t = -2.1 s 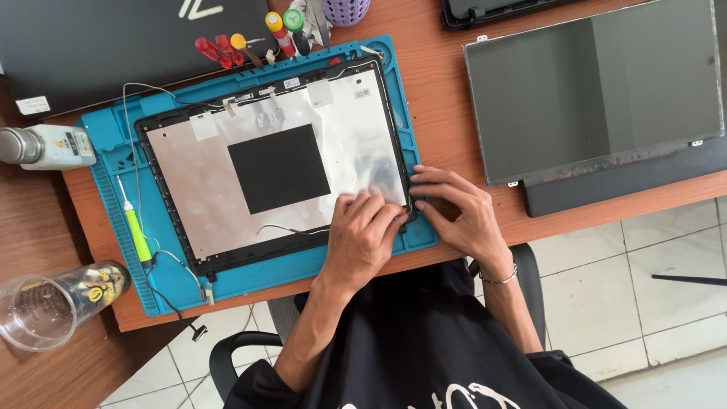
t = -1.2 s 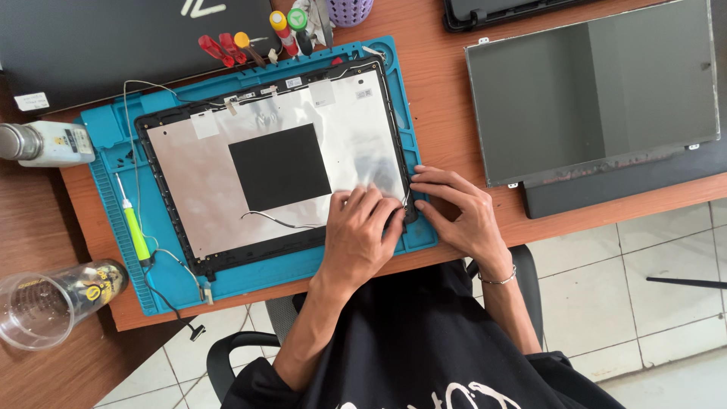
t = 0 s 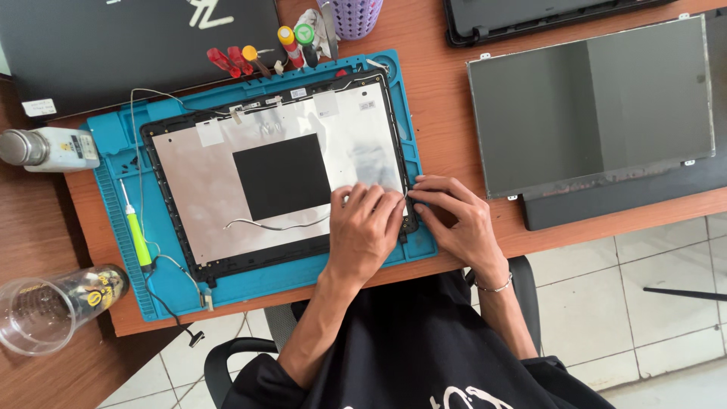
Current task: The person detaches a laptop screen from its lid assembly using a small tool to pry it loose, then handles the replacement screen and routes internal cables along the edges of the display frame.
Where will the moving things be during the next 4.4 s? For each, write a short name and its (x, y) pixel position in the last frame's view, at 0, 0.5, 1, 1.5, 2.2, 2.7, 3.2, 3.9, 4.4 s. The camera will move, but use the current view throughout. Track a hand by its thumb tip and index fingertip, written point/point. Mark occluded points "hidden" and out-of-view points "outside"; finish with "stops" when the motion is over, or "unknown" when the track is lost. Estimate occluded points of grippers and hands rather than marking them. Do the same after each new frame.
thin black and white antenna cable: (320, 219) (317, 208) (317, 190) (318, 182) (318, 175) (314, 187) (313, 191) stops
left hand: (404, 200)/(398, 200) (401, 196)/(397, 193) (402, 187)/(396, 182) (399, 181)/(395, 177) (401, 170)/(395, 169) (400, 166)/(393, 162) (395, 157)/(390, 153) (397, 148)/(390, 143) (396, 133)/(389, 128)
right hand: (419, 205)/(414, 191) (417, 202)/(413, 188) (410, 187)/(408, 149) (410, 182)/(398, 131) (411, 177)/(401, 132) (414, 160)/(402, 130) (411, 154)/(405, 126) (407, 131)/(399, 104) (403, 123)/(399, 99)

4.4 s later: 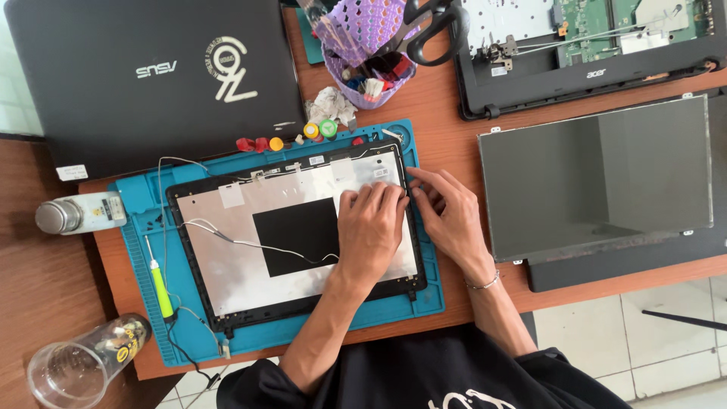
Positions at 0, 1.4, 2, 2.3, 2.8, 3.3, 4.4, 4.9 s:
thin black and white antenna cable: (327, 257) (328, 254) (323, 260) (322, 260) (321, 258) (318, 260) (298, 280) (290, 269)
left hand: (408, 199)/(401, 195) (404, 188)/(398, 184) (406, 175)/(398, 174) (402, 171)/(396, 171) (396, 167)/(391, 167) (392, 167)/(389, 167) (395, 189)/(390, 189) (389, 208)/(386, 201)
right hand: (414, 188)/(411, 166) (416, 191)/(411, 167) (417, 180)/(410, 159) (411, 172)/(407, 153) (409, 171)/(406, 151) (408, 172)/(406, 150) (408, 170)/(408, 161) (398, 169)/(402, 162)

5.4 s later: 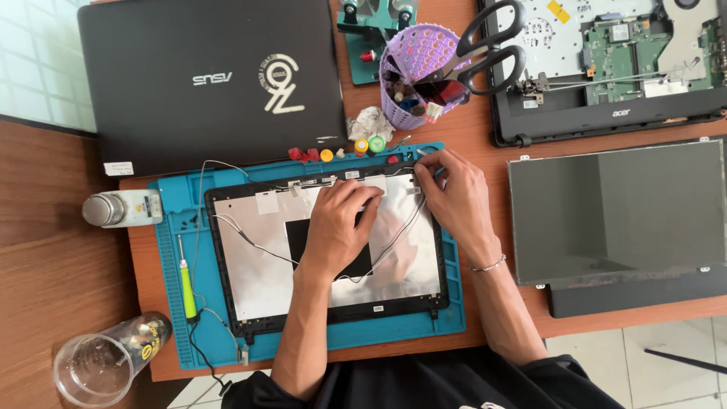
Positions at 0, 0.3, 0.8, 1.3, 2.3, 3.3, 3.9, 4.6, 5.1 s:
thin black and white antenna cable: (358, 281) (361, 278) (362, 276) (358, 290) (348, 304) (349, 300) (347, 306) stops
left hand: (378, 201)/(379, 196) (377, 201)/(379, 198) (374, 202)/(376, 199) (356, 206)/(355, 209) (339, 201)/(338, 204) (334, 200)/(332, 201) (329, 199)/(327, 201) (299, 189)/(300, 192) (270, 186)/(275, 180)
right hand: (418, 170)/(422, 167) (417, 166)/(420, 162) (408, 167)/(405, 158) (402, 181)/(402, 169) (398, 190)/(399, 176) (387, 186)/(385, 181) (369, 190)/(368, 187) (362, 192)/(367, 188) (357, 198)/(365, 195)

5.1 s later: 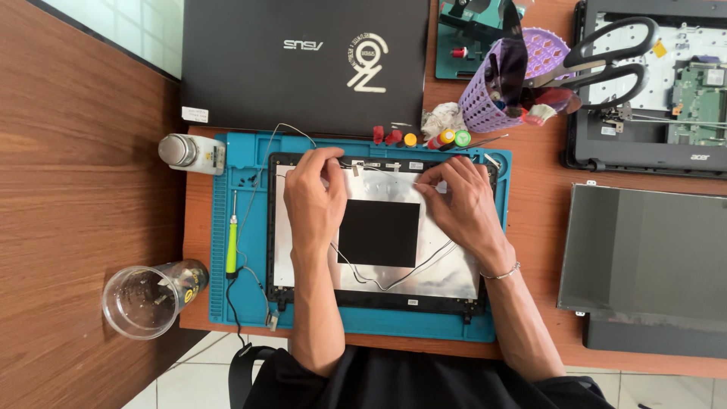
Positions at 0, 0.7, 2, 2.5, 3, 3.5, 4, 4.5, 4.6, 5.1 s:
left hand: (333, 159)/(339, 154) (314, 156)/(322, 149) (313, 159)/(319, 153) (308, 159)/(315, 150) (336, 167)/(332, 155) (337, 163)/(334, 157) (339, 160)/(335, 155) (339, 161)/(335, 155) (338, 161)/(334, 155) (349, 164)/(337, 159)
right hand: (418, 188)/(425, 186) (389, 183)/(390, 175) (365, 178)/(366, 172) (364, 178)/(365, 174) (369, 178)/(370, 170) (369, 179)/(368, 173) (368, 178)/(367, 170) (368, 178)/(369, 173) (369, 175)/(370, 170) (377, 173)/(380, 169)

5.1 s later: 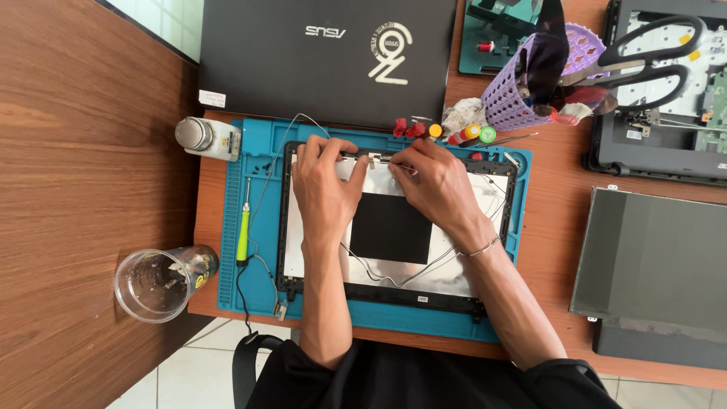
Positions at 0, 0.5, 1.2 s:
left hand: (366, 160)/(353, 153) (363, 159)/(355, 154) (381, 170)/(378, 167)
right hand: (393, 169)/(397, 165) (410, 179)/(415, 174) (480, 196)/(480, 190)

